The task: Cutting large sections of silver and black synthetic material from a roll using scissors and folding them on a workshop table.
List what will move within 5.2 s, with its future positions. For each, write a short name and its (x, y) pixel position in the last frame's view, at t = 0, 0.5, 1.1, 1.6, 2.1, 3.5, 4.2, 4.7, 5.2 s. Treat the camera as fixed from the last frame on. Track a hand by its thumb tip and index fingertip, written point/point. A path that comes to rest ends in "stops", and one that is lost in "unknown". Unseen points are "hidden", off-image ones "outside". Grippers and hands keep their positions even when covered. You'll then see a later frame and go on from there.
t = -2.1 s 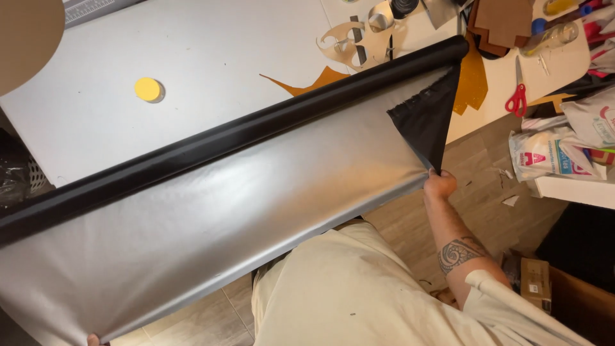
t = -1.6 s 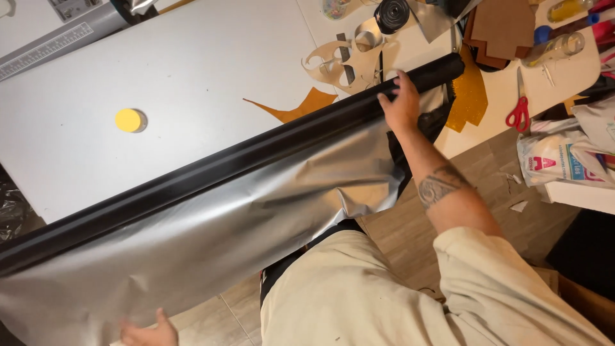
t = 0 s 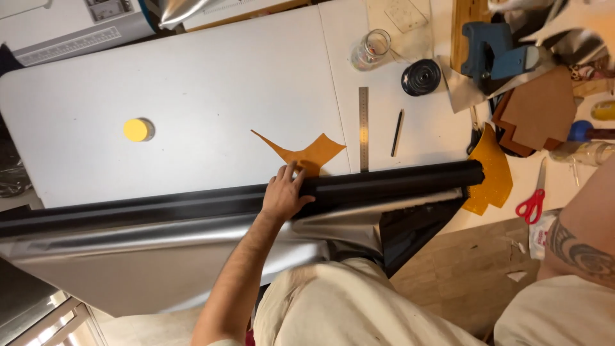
roll of black and silver fabric: (240, 211) (245, 204) (262, 202) (240, 204) (274, 211) (326, 212) (297, 194) (279, 204) (275, 187)
pointed orange-brown scrap: (309, 154) (314, 151) (307, 140) (264, 33) hidden hidden outside stops
black pen: (397, 133) (397, 133) (397, 133) (397, 133) (397, 133) (397, 133) (397, 133) (397, 126) (527, 165)
left hand: (312, 199)/(303, 171) (303, 162)/(298, 147) (303, 156)/(299, 166) (304, 205)/(294, 169) (285, 212)/(285, 190) (282, 214)/(284, 193) (280, 203)/(283, 175) (282, 212)/(282, 187) (276, 194)/(275, 167)

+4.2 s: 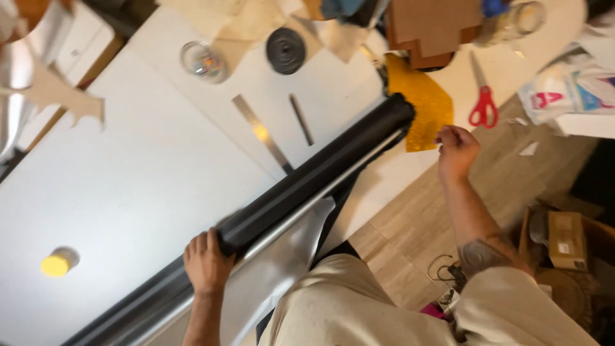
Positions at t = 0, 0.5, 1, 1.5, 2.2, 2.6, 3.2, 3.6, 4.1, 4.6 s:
roll of black and silver fabric: (245, 235) (234, 254) (221, 241) (214, 219) (172, 268) (169, 270) (143, 267) (152, 258) (155, 235) (204, 179)
black pen: (301, 119) (296, 117) (439, 94) (444, 97) (438, 93) stops
small jar with yellow lid: (58, 262) (58, 262) (58, 262) (58, 262) (58, 262) (58, 262) (58, 262) (62, 265) (225, 275) (408, 163)
left hand: (229, 258)/(212, 236) (240, 260)/(222, 242) (226, 246)/(205, 227) (204, 231)/(179, 213) (196, 246)/(157, 234) (155, 281)/(126, 269) (137, 269)/(112, 251) (77, 268)/(47, 259) (231, 270)/(214, 256) (270, 251)/(245, 226)
right hand: (446, 127)/(443, 128) (293, 128)/(302, 123) (429, 109)/(428, 104) (434, 100)/(447, 99) (233, 204)/(223, 189) (223, 216)/(202, 182) (202, 198)/(202, 168) (187, 184)/(191, 170) (216, 283)/(208, 258) (394, 166)/(411, 149)

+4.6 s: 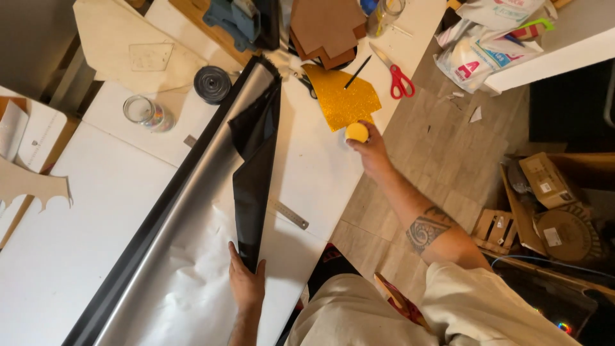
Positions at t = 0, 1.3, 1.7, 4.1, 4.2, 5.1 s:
roll of black and silver fabric: (178, 207) (154, 279) (159, 301) (150, 288) (141, 287) (138, 276)
small jar with yellow lid: (357, 134) (378, 60) stops
left hand: (262, 260)/(231, 241) (307, 309)/(302, 293) outside unknown
right hand: (347, 141)/(357, 122) (312, 267)/(311, 268) (331, 256)/(329, 259) (370, 196)/(370, 191) (352, 179)/(349, 171) (239, 100)/(220, 94)

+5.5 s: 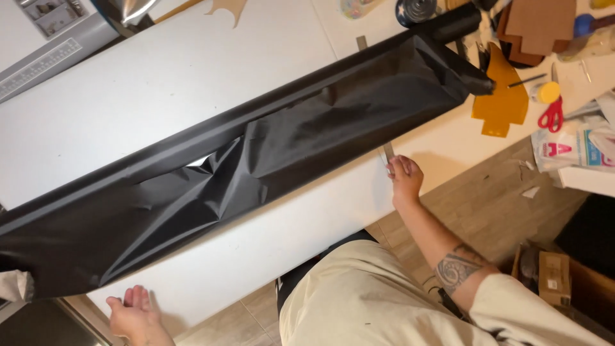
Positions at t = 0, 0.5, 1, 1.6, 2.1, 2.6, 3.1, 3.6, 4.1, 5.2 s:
roll of black and silver fabric: (250, 139) (249, 144) (243, 173) (251, 217) (269, 214) (275, 169) (264, 148) (283, 154) (291, 154) (299, 139)
left hand: (108, 300)/(127, 294) (138, 284)/(135, 272) (142, 307)/(145, 310) (168, 324)/(175, 326) (276, 281)/(250, 270) (288, 268)/(260, 255) (288, 264)/(261, 250) (289, 265)/(263, 251) (277, 252)/(245, 240) (272, 244)/(239, 229)
right hand: (395, 158)/(394, 159) (413, 136)/(413, 140) (425, 166)/(426, 170) (431, 182)/(433, 186) (354, 193)/(361, 165) (302, 126)/(315, 97) (289, 123)/(288, 86) (422, 135)/(429, 112) (468, 112)/(476, 108) (478, 145)/(478, 137)

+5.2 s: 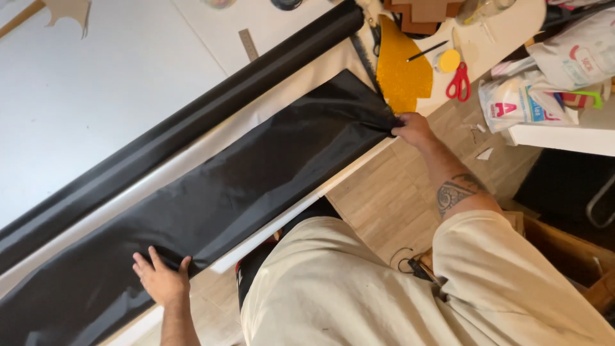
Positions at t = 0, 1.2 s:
right hand: (392, 133)/(393, 124) (367, 65)/(369, 56)

